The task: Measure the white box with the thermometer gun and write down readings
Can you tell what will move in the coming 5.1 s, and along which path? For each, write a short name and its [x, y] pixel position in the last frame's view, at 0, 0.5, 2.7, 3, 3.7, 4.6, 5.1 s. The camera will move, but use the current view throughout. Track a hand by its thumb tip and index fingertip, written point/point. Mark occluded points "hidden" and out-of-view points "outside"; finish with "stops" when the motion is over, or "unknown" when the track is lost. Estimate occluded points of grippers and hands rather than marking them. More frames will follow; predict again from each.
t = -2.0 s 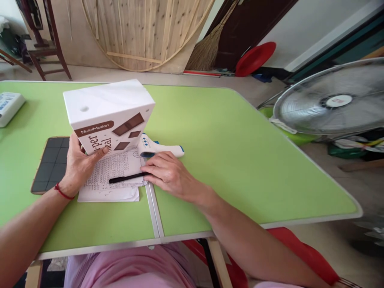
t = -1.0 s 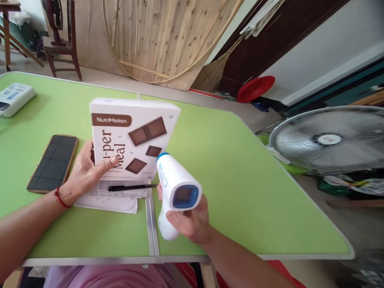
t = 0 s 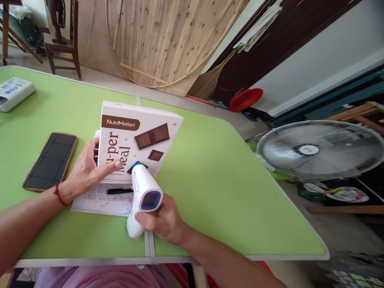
white NutriMotion box: [137, 143] [137, 143] hidden [125, 125] stops
white and blue thermometer gun: [143, 196] [144, 196] [158, 164] [156, 164] [159, 166] stops
black pen: [124, 190] [124, 190] [124, 190] [124, 190] [134, 178] [173, 182] [165, 189]
right hand: [134, 215]/[141, 209] [134, 214]/[140, 209] [161, 173]/[159, 157] [160, 172]/[156, 158] [146, 182]/[145, 183] [143, 183]/[144, 180] [136, 183]/[140, 188]

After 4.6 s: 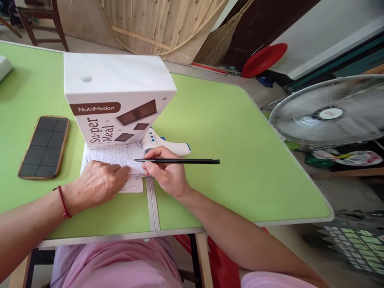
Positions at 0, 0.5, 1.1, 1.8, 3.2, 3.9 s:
black pen: [178, 161] [168, 169] [167, 170] [168, 169] [172, 168] [172, 168]
right hand: [144, 164]/[145, 161] [137, 165]/[141, 169] [137, 166]/[142, 171] [138, 165]/[142, 170] [142, 162]/[146, 167] [141, 163]/[146, 168]

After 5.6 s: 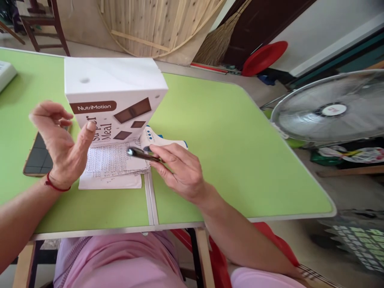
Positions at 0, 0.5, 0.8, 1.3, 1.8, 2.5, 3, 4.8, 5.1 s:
white NutriMotion box: [115, 102] [121, 111] [124, 116] [129, 123] [131, 130] [133, 129] [134, 129] hidden [116, 96]
white and blue thermometer gun: [158, 142] [158, 142] [156, 143] [183, 155] [166, 154] [164, 154] [166, 154] [157, 135] [154, 138]
black pen: [146, 156] [127, 168] [130, 156] hidden hidden hidden hidden hidden hidden
right hand: [153, 161]/[147, 151] [148, 161]/[144, 160] [163, 151]/[155, 135] [164, 176]/[165, 161] [154, 182]/[150, 161] [155, 182]/[149, 168] [158, 181]/[150, 170] [158, 145]/[157, 128] [156, 146]/[153, 133]

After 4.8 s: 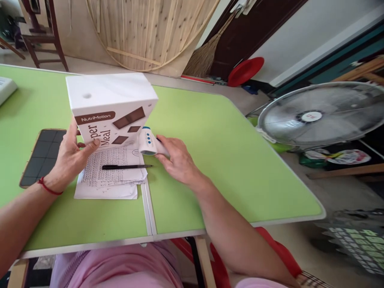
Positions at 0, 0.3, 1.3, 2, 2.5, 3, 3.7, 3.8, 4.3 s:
black pen: hidden hidden [181, 169] [164, 176] stops
right hand: [154, 153]/[152, 137] [152, 155]/[149, 142] [144, 167]/[146, 164] [134, 172]/[135, 177] [134, 173]/[136, 178] [135, 172]/[137, 177] stops

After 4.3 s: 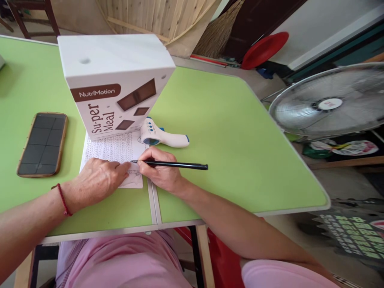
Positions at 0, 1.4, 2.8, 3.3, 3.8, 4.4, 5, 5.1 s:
white NutriMotion box: [115, 87] [115, 87] [115, 87] [114, 89] [125, 102] [139, 117] stops
white and blue thermometer gun: [160, 136] [160, 136] [160, 136] [160, 136] [156, 135] [188, 152] [176, 147] [176, 147]
black pen: [170, 164] [171, 163] [166, 139] [128, 167] [127, 159] stops
left hand: [125, 172]/[122, 170] [125, 172]/[122, 170] [105, 131]/[81, 122] [116, 128]/[91, 103] unknown
right hand: [141, 161]/[143, 167] [141, 160]/[143, 165] [159, 149]/[155, 139] [144, 160]/[140, 159] [161, 146]/[160, 128] [168, 178]/[160, 162] [159, 177]/[151, 159] [160, 177]/[151, 159]

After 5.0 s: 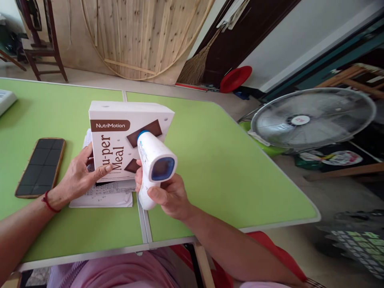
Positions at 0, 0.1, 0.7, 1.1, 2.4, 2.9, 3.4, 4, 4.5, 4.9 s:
white NutriMotion box: [127, 141] [127, 141] [128, 141] [129, 140] [130, 140] [119, 128] [107, 115] stops
white and blue thermometer gun: [154, 166] [153, 166] [153, 168] [152, 168] [153, 168] [144, 156] [144, 154] [148, 155] stops
black pen: [119, 177] [119, 177] [119, 177] [119, 177] [119, 177] [119, 177] [119, 177] [117, 173] [172, 175] [154, 179]
right hand: [144, 192]/[138, 176] [144, 193]/[139, 177] [145, 193]/[138, 177] [147, 193]/[139, 177] [146, 193]/[140, 179] [145, 177]/[147, 150] [151, 161]/[145, 147] [133, 173]/[130, 172] [140, 172]/[144, 171] [132, 178]/[135, 181]

